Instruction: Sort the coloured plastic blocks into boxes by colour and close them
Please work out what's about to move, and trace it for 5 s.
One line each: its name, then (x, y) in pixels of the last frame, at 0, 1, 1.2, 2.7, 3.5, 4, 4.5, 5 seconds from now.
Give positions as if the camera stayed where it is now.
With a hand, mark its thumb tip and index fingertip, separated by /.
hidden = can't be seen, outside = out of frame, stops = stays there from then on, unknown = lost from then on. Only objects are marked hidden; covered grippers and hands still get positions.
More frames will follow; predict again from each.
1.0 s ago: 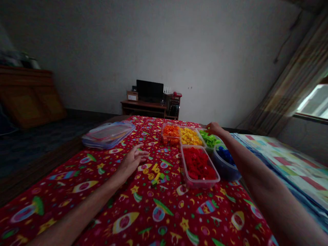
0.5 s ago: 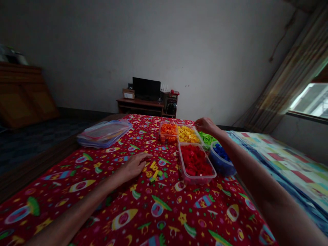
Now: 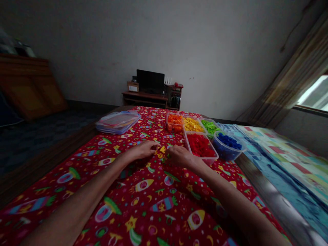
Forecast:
left hand: (155, 152)/(160, 151) (153, 146)/(155, 145) (152, 146)/(156, 146) (155, 148)/(157, 147) (160, 152)/(161, 151) (161, 156)/(160, 156) unknown
right hand: (169, 158)/(167, 157) (164, 160)/(162, 163) (162, 153)/(162, 157) (184, 127)/(180, 128) (172, 149)/(170, 150) (171, 152)/(167, 148) (167, 155)/(167, 152) (161, 153)/(160, 146)

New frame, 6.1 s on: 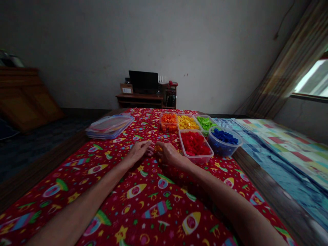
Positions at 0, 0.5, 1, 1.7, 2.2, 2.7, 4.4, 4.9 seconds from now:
handful of yellow blocks: (159, 148) (186, 115) hidden hidden hidden hidden hidden hidden
right hand: (158, 152)/(154, 149) (183, 118)/(181, 116) (189, 117)/(186, 115) (188, 118)/(185, 118) (202, 115)/(198, 116) (204, 119)/(200, 117) unknown

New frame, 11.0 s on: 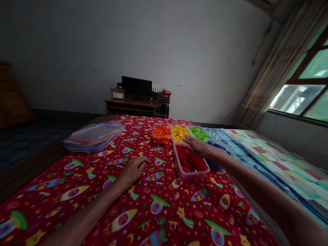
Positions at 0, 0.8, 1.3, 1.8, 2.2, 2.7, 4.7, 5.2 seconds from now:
clear rectangular lid: (96, 132) (96, 132) (96, 132) (96, 132) (96, 132) hidden (162, 130) (162, 129)
left hand: (145, 163)/(150, 164) (145, 164)/(150, 164) (145, 164)/(150, 165) (145, 164)/(151, 166) (137, 157)/(145, 157) unknown
right hand: (183, 146)/(181, 144) (186, 163)/(182, 157) (191, 154)/(189, 159) (185, 159)/(183, 164) (191, 152)/(187, 153) (184, 160)/(178, 159) (176, 164)/(170, 165) (168, 131)/(167, 132)

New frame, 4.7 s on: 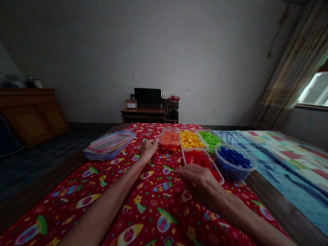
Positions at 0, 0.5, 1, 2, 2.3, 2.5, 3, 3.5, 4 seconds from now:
clear rectangular lid: (170, 136) (170, 135) (170, 136) (169, 134) (169, 133) (163, 129) (154, 120) (155, 122) (156, 122)
left hand: (158, 139)/(157, 145) (162, 140)/(163, 135) (162, 141)/(163, 136) (161, 141)/(160, 135) (161, 140)/(161, 135) (155, 137)/(155, 131) (148, 133)/(146, 129) stops
right hand: (183, 175)/(177, 175) (177, 137)/(176, 138) (175, 133)/(177, 137) (181, 133)/(178, 134) (180, 134)/(176, 134) (180, 133)/(173, 131) (181, 135)/(179, 138) (180, 136)/(175, 136) (181, 134)/(180, 137)

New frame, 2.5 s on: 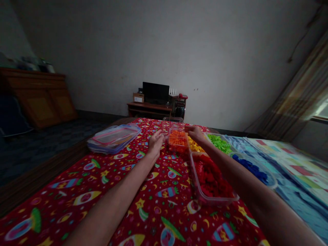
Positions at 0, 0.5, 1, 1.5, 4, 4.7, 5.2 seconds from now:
clear rectangular lid: (173, 128) (164, 117) (166, 119) (167, 120) (179, 135) stops
pink-rimmed clip lid: (115, 137) (115, 137) (115, 137) (115, 137) (115, 137) (112, 135) (118, 124)
left hand: (163, 136)/(162, 129) (156, 130)/(154, 126) (156, 131)/(155, 127) (157, 131)/(156, 127) (170, 141)/(170, 148) (123, 141)/(126, 142) (102, 119)/(107, 115)
right hand: (189, 134)/(182, 131) (189, 137)/(186, 139) (188, 137)/(183, 137) (190, 136)/(188, 138) unknown

